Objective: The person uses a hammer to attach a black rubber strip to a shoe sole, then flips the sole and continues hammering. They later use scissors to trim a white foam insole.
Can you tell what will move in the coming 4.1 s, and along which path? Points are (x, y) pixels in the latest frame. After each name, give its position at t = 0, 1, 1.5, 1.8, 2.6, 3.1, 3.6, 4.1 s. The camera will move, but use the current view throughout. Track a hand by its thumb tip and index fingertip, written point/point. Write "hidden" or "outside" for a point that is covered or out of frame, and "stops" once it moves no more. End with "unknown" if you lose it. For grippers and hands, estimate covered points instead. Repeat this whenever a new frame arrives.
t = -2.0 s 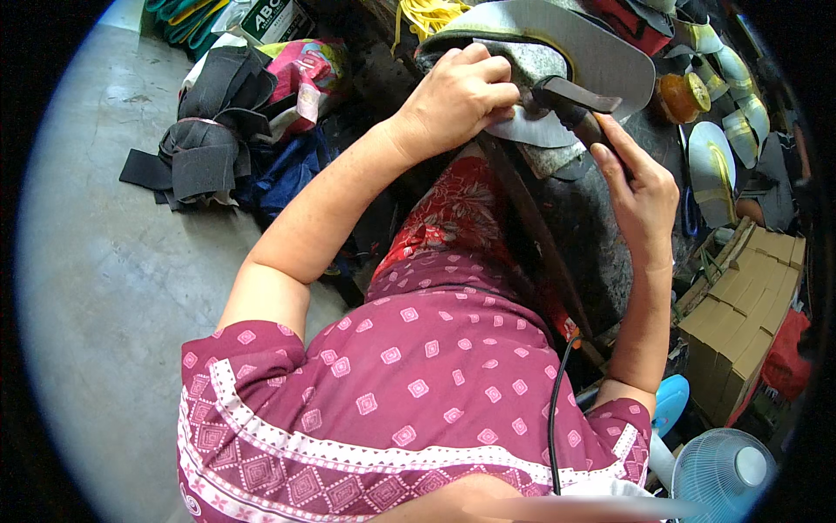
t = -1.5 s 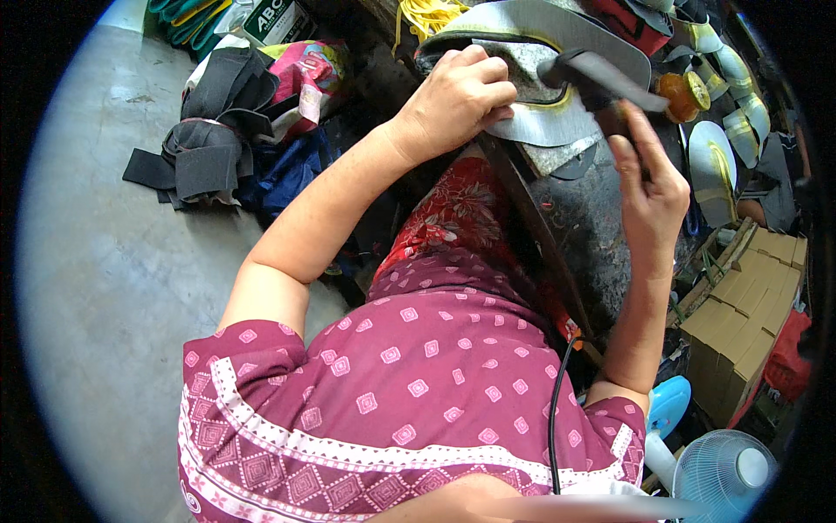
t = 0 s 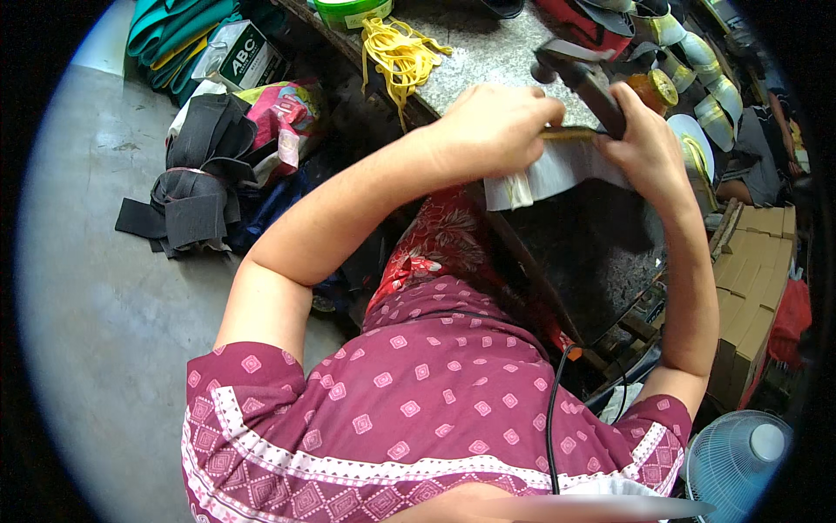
metal hammer with dark handle: (594, 94) (603, 95) (599, 126) (621, 103) (588, 119) (591, 117) (579, 128) (577, 126)
black shoe upper with pale lining: (559, 167) (553, 142) (560, 148) (563, 140) (564, 147) (563, 143) (559, 146) (558, 147)
left hand: (548, 142)/(547, 120) (515, 119)/(525, 100) (528, 116)/(529, 102) (532, 118)/(530, 111) (518, 128)/(518, 122) (515, 124)/(518, 119) (499, 132)/(502, 126) (502, 139)/(508, 131)
right hand: (603, 135)/(609, 102) (614, 123)/(614, 94) (609, 149)/(614, 120) (617, 132)/(616, 103) (605, 136)/(603, 111) (606, 145)/(606, 111) (594, 149)/(594, 121) (596, 147)/(595, 117)

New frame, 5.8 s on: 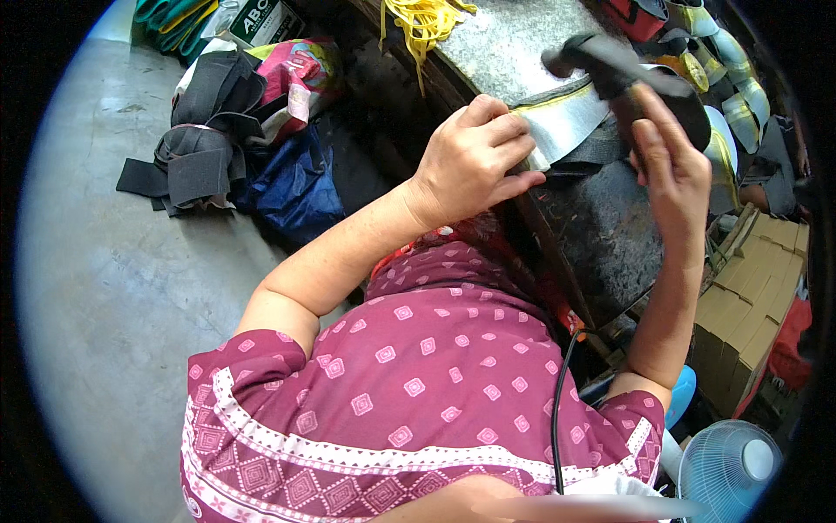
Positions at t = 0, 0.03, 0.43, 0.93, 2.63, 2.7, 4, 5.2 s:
metal hammer with dark handle: (622, 97) (637, 92) (626, 97) (679, 144) (690, 224) stops
black shoe upper with pale lining: (585, 128) (588, 128) (587, 120) (619, 127) (600, 88) (600, 92) (618, 95) (570, 93)
left hand: (532, 177)/(532, 145) (531, 177)/(532, 145) (533, 164)/(530, 139) (546, 149)/(532, 110) (501, 50)/(540, 54) (507, 51)/(540, 56) (637, 94)/(648, 74) (548, 112)/(562, 104)
right hand: (635, 123)/(632, 89) (650, 116)/(647, 81) (634, 121)/(633, 89) (678, 172)/(679, 146) (632, 128)/(624, 75) (618, 129)/(616, 76) (641, 126)/(620, 91) (614, 130)/(604, 121)

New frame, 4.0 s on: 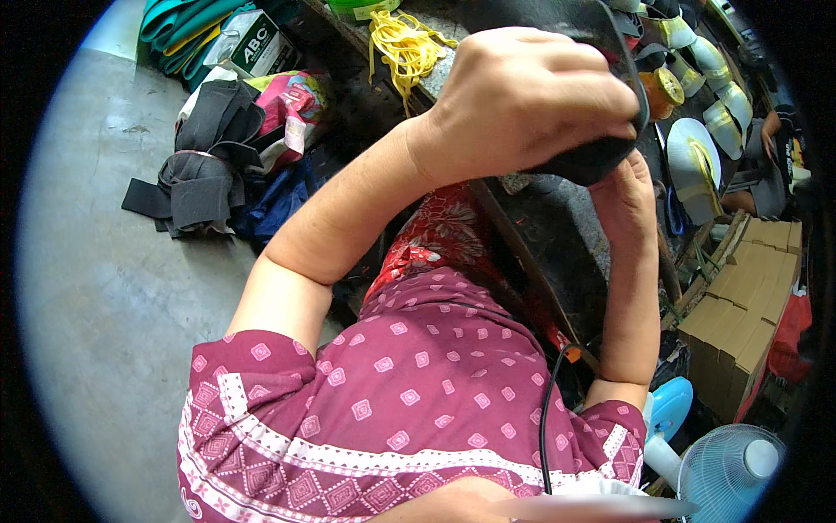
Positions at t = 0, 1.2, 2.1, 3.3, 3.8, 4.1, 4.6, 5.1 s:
black shoe upper with pale lining: (588, 124) (546, 125) (571, 82) (563, 78) (557, 75) (537, 79) (531, 77) (551, 74)
left hand: (601, 124)/(611, 102) (525, 145)/(538, 136) (537, 111)/(539, 93) (537, 94)/(531, 73) (516, 101)/(514, 86) (505, 104)/(506, 84) (507, 97)/(505, 79) (532, 87)/(519, 71)
right hand: (614, 151)/(594, 119) (590, 157)/(580, 149) (558, 147)/(551, 126) (549, 156)/(544, 143) (587, 161)/(570, 141) (561, 163)/(549, 137) (538, 158)/(527, 128) (551, 136)/(543, 109)

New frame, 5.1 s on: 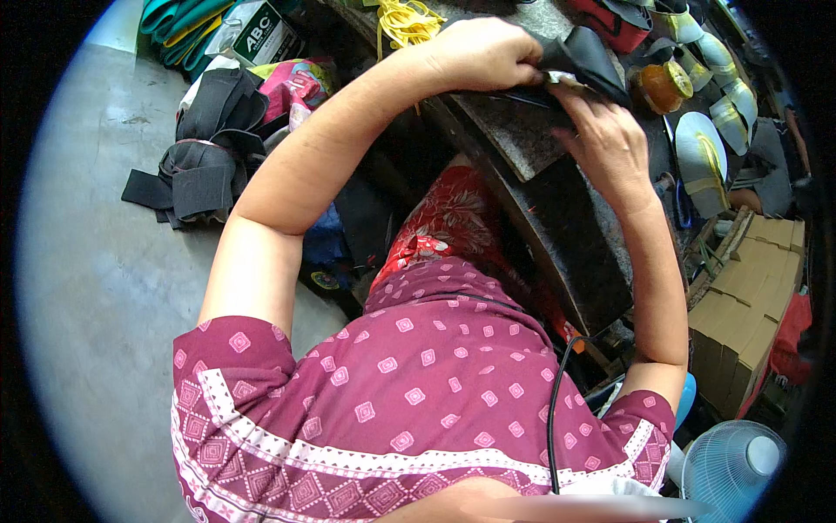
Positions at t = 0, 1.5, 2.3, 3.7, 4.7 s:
black shoe upper with pale lining: (562, 63) (563, 143) (569, 128) (560, 69) (580, 98)
left hand: (542, 75)/(529, 60) (539, 64)/(541, 52) (553, 61)/(554, 47) outside (558, 153)/(562, 129)
right hand: (561, 125)/(553, 97) (559, 86)/(590, 5) (572, 142)/(605, 107) (587, 169)/(596, 164) (593, 151)/(594, 132)

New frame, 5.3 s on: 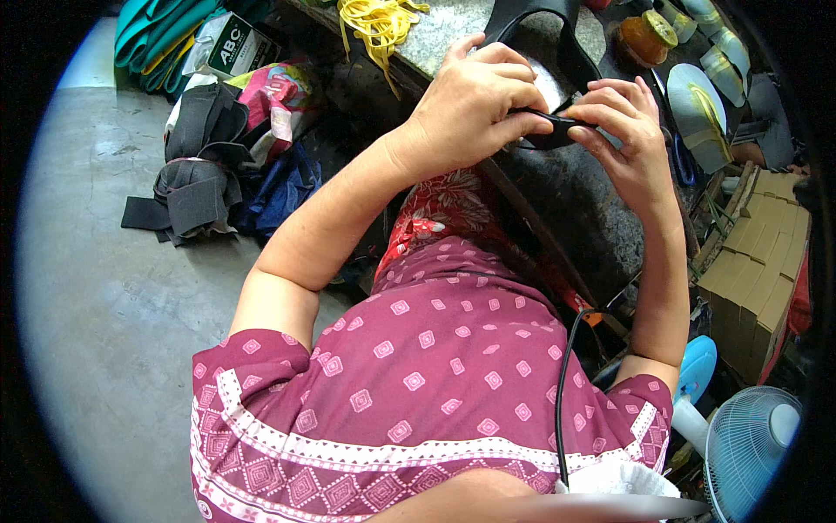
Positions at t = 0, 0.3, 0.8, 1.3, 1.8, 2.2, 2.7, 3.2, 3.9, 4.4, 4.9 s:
black shoe upper with pale lining: (555, 63) (558, 75) (559, 78) (551, 64) (533, 41) (520, 42) (534, 77) (542, 94) (563, 118) (569, 127) (584, 85)
left hand: (540, 128)/(533, 107) (544, 141)/(540, 120) (545, 134)/(545, 118) (504, 87)/(515, 68) (523, 142)/(534, 91) (487, 77)/(494, 61) (515, 104)/(520, 93) (525, 119)/(525, 106) (562, 120)/(555, 98) (559, 135)/(534, 120) (551, 103)/(526, 83)
right hand: (566, 130)/(570, 111) (561, 141)/(567, 125) (569, 140)/(572, 127) (590, 124)/(598, 120) (563, 114)/(554, 103) (584, 100)/(583, 91) (588, 106)/(589, 96) (564, 118)/(574, 113) (592, 112)/(588, 86) (589, 104)/(589, 77) (643, 96)/(623, 70)

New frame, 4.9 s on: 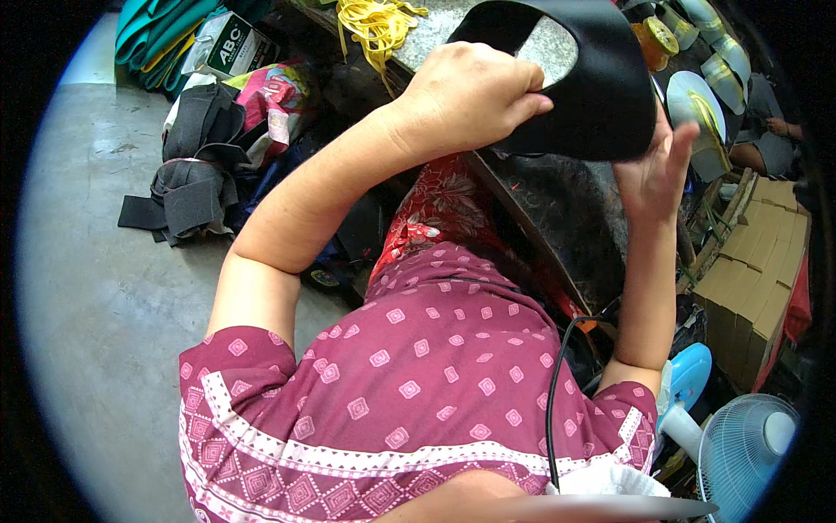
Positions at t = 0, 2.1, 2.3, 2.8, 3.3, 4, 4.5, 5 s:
black shoe upper with pale lining: (581, 92) (548, 68) (550, 68) (537, 52) (535, 53) (545, 66) (554, 62) (555, 63)
left hand: (547, 110)/(522, 90) (537, 62)/(526, 48) (533, 63)/(527, 48) (548, 156)/(556, 88) (525, 116)/(517, 70) (476, 48)/(484, 3) (514, 148)/(523, 107) (515, 117)/(518, 74)
right hand: (641, 104)/(621, 77) (569, 115)/(555, 101) (567, 112)/(550, 93) (568, 112)/(555, 94) (558, 106)/(536, 77) (567, 113)/(560, 102) (548, 114)/(546, 104) (535, 116)/(533, 103)

